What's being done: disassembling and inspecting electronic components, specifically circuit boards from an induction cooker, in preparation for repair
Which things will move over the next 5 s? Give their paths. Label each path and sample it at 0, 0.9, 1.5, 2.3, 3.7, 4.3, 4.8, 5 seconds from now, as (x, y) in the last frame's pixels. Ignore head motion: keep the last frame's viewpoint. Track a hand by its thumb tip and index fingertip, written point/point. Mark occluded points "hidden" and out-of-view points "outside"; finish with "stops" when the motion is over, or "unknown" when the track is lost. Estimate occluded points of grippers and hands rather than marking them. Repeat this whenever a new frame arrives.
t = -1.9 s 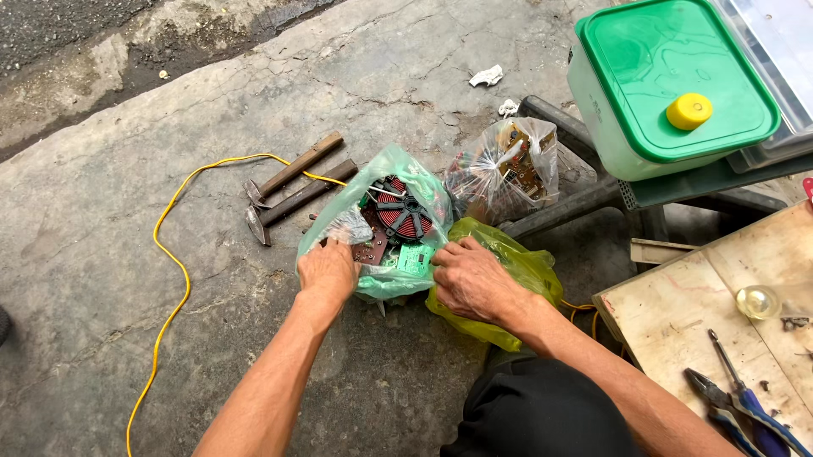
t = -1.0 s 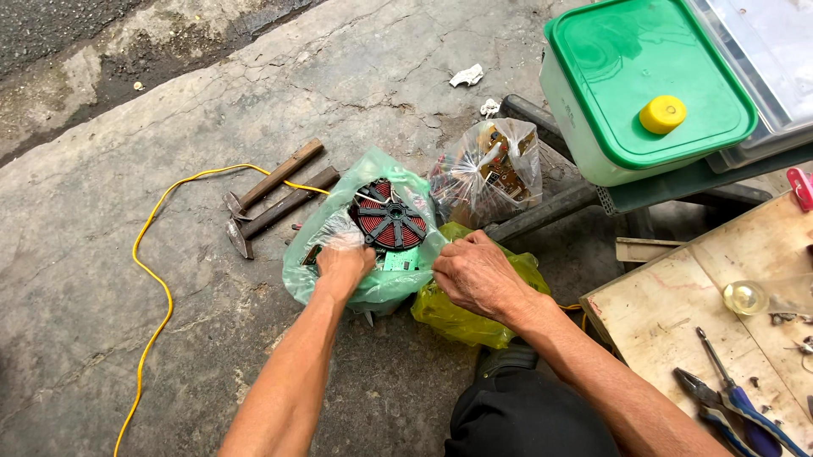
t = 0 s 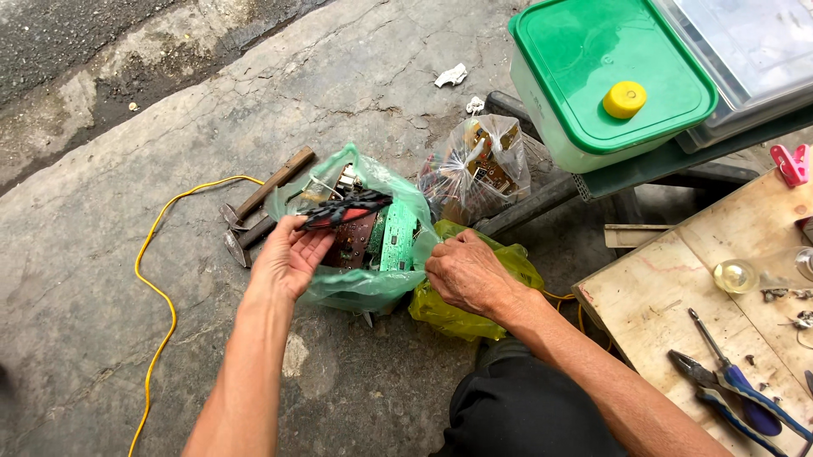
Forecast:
round copper induction coil: (343, 211) (379, 233) (392, 251) (426, 213) (461, 232) (490, 236) stops
narrow yellow and green display board: (399, 237) hidden hidden hidden (398, 240) (401, 236) (343, 227) (344, 225)
dark green rectangular circuit board: hidden hidden (385, 217) (375, 260) (290, 255) stops
left hand: (306, 214)/(306, 223) (348, 255)/(343, 259) (350, 261)/(349, 267) (333, 290)/(331, 283) (433, 300)/(423, 288) (397, 282)/(391, 284) (308, 263)/(315, 261) (308, 259)/(319, 254)
right hand: (427, 274)/(445, 279) (429, 281)/(446, 286) (450, 268)/(421, 209) (450, 232)/(458, 230) (484, 245)/(481, 243) (516, 248)/(513, 248) (515, 250)/(513, 253) (515, 252)/(514, 260)

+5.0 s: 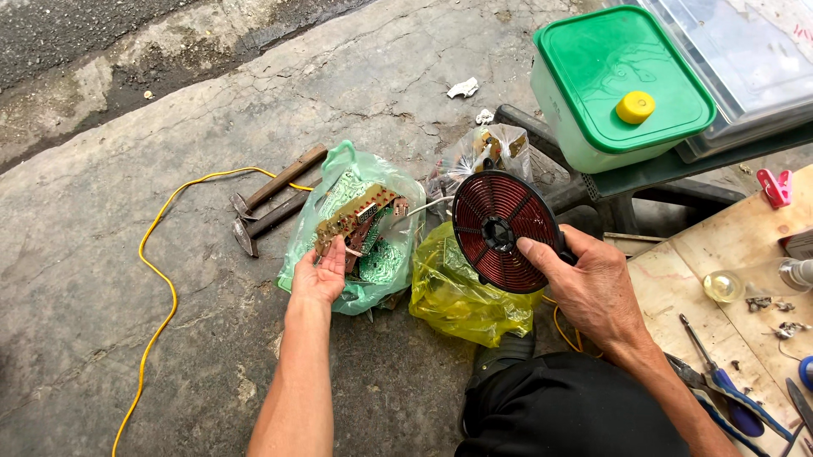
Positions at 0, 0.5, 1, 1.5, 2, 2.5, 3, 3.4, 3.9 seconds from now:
green plastic bag: (353, 232) (353, 232) (357, 235) (356, 229) (372, 244) stops
round copper induction coil: (503, 232) (499, 236) (508, 239) (514, 237) (519, 235) (515, 244) (530, 244) (573, 251) (556, 247)
brown power circuit board: hidden hidden hidden hidden (404, 242) (393, 275) (397, 257) (368, 225) (360, 235)
narrow yellow and green display board: (354, 218) (347, 228) (343, 231) (337, 224) (357, 243) (353, 255) (368, 231) hidden hidden
left hand: (316, 250)/(326, 247) (364, 266)/(367, 267) (375, 255)/(371, 258) (367, 240)/(363, 249) (394, 261)/(389, 266) (381, 322)/(340, 298) (391, 283)/(395, 257) (339, 198)/(334, 219) (324, 207)/(330, 213)
right hand: (528, 243)/(525, 251) (524, 247)/(522, 253) (534, 248)/(530, 256) (542, 248)/(541, 260) (544, 245)/(545, 259) (541, 258)/(541, 270) (553, 258)/(554, 274) (594, 263)/(587, 250) (590, 259)/(578, 254)

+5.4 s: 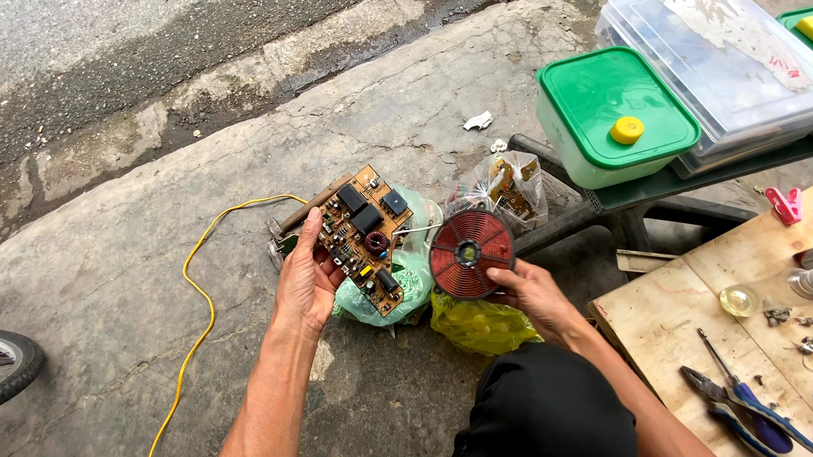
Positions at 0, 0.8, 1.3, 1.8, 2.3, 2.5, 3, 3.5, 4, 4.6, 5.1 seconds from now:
round copper induction coil: (470, 254) (450, 256) (450, 256) (450, 256) (450, 256) (450, 256) (450, 256) (450, 256) (450, 256) (450, 256) hidden
brown power circuit board: (363, 239) (424, 248) (581, 309) outside outside outside outside (778, 309) (749, 302) (753, 304) (755, 329)
long green circuit board: hidden (332, 222) (473, 190) outside outside outside (753, 256) (686, 243) (662, 240) (664, 245) (669, 262)
blue-handled pliers: (729, 406) (729, 406) (729, 406) (729, 406) (729, 406) (704, 383) outside outside stops
purple-handled screwdriver: (743, 394) (743, 394) (743, 394) (743, 394) (743, 394) (722, 375) (752, 400) (715, 352) stops
left hand: (320, 210)/(327, 231) (387, 190)/(394, 212) (639, 213)/(614, 240) outside outside outside outside (803, 243)/(779, 246) (756, 234)/(745, 239) (761, 237)/(758, 251) (774, 263)/(751, 275)
right hand: (489, 269)/(486, 261) (483, 253)/(477, 241) (736, 258)/(693, 229) outside outside (698, 406)/(735, 366) outside (792, 434)/(799, 403) (765, 405)/(770, 406) (745, 373)/(733, 369) outside

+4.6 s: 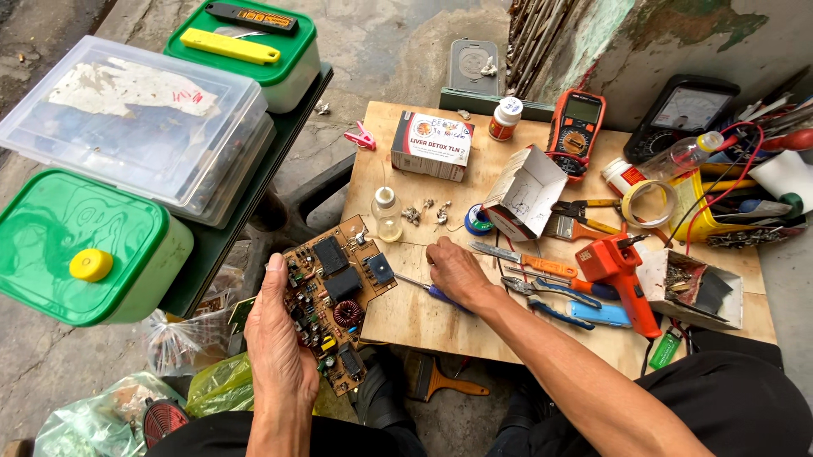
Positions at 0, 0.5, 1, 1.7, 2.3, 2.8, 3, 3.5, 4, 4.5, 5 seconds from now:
brown power circuit board: (333, 294) (362, 297) (434, 288) (507, 287) (480, 278) (481, 279) (481, 273) (488, 274) stops
long green circuit board: (241, 315) (262, 313) (328, 283) (432, 233) (392, 244) stops
small cardboard tray of parts: (699, 289) (699, 289) (699, 289) (699, 289) (679, 292) (752, 278) (746, 273) stops
black smartphone: (737, 348) (737, 348) (737, 348) (737, 348) (737, 348) (737, 348) (740, 356) (741, 343) (745, 321) (772, 304) (772, 304)
left hand: (280, 256)/(303, 253) (315, 256)/(328, 262) (399, 251)/(401, 281) (520, 248)/(495, 262) (476, 265)/(454, 240) (473, 285)/(447, 260) (475, 283)/(447, 260) (485, 278)/(454, 261) (483, 280)/(459, 265) (480, 272)/(458, 265) (474, 263)/(459, 260)
right hand: (440, 264)/(435, 268) (515, 257)/(514, 254) (760, 235)/(776, 234) (768, 241)/(755, 240) (725, 301)/(720, 301) outside/(806, 301) (767, 393)/(772, 380) (736, 365)/(750, 378) (739, 354)/(754, 353) (809, 309)/(800, 297) (654, 269)/(656, 243)

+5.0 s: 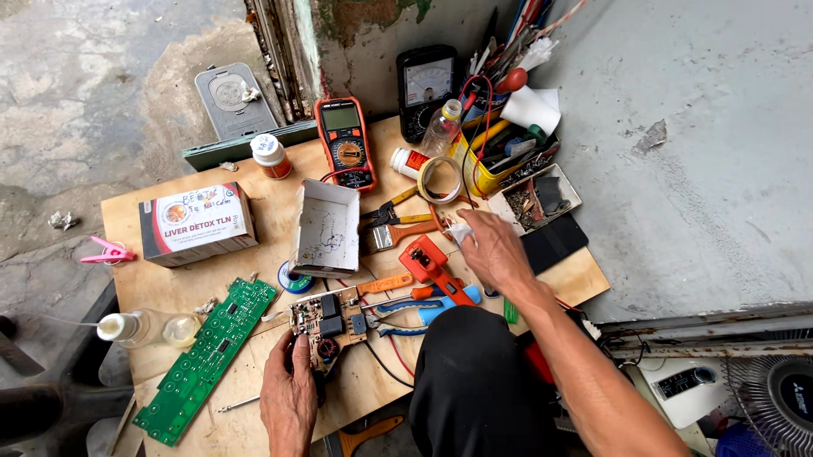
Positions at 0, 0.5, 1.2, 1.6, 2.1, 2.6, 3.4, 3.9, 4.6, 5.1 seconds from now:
black smartphone: (554, 242) (554, 242) (556, 248) (580, 260) (577, 263) (576, 264) (573, 267) (568, 278) (557, 261) (557, 261)
red and black test leads: (473, 184) (473, 184) (473, 184) (473, 184) (473, 184) (473, 184) (473, 184) (473, 184) (508, 254) (560, 233)
right hand: (467, 241)/(460, 214) (522, 263)/(529, 258) (550, 270)/(554, 268) (584, 283)/(583, 274) (579, 280)/(584, 271) (581, 280)/(582, 271) (582, 280)/(584, 272) (565, 294)/(572, 287) (505, 267)/(513, 251) (569, 224)/(564, 227)

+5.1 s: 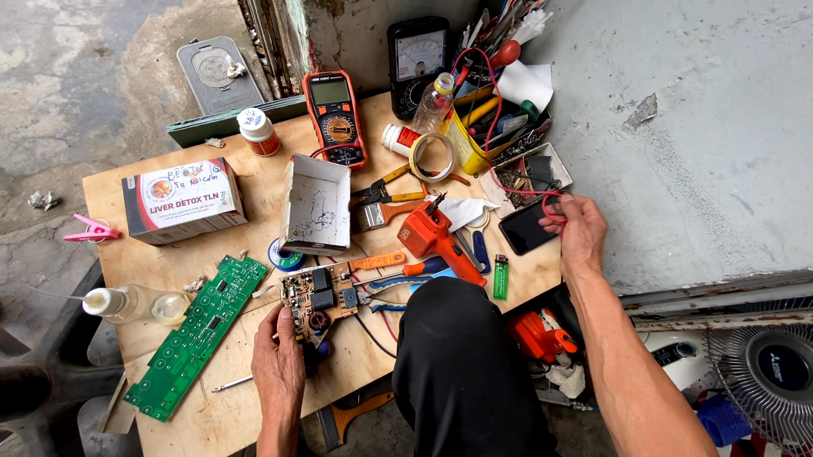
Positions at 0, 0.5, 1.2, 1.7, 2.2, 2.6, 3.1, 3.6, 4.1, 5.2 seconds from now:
blue-handled magnifying glass: (479, 242) (479, 242) (512, 225) (486, 238) (466, 232) (466, 232) (466, 232) (466, 232) (466, 232) hidden
green lighter: (500, 278) (500, 278) (500, 278) (500, 278) (510, 272) (507, 200) (532, 231) (516, 239) (494, 230) (494, 230)
orange soldering gun: (433, 237) (433, 237) (433, 237) (433, 237) (433, 237) (433, 237) (433, 237) (433, 237) (433, 237) (465, 239)
left hand: (283, 312)/(283, 306) (284, 311)/(285, 305) (287, 311)/(286, 303) (293, 306)/(286, 301) (279, 307)/(256, 297) (200, 317)/(191, 284) (263, 347)/(246, 307) (265, 348)/(246, 313) (257, 354)/(243, 316) (263, 346)/(248, 312)
right hand: (559, 199)/(554, 202) (552, 214)/(572, 190) (514, 251)/(525, 249) (489, 254)/(492, 255) (504, 266)/(513, 247) (523, 189)/(525, 172) (544, 235)/(552, 227) (529, 246)/(535, 246) (497, 231)/(499, 228) (466, 267)/(477, 250)

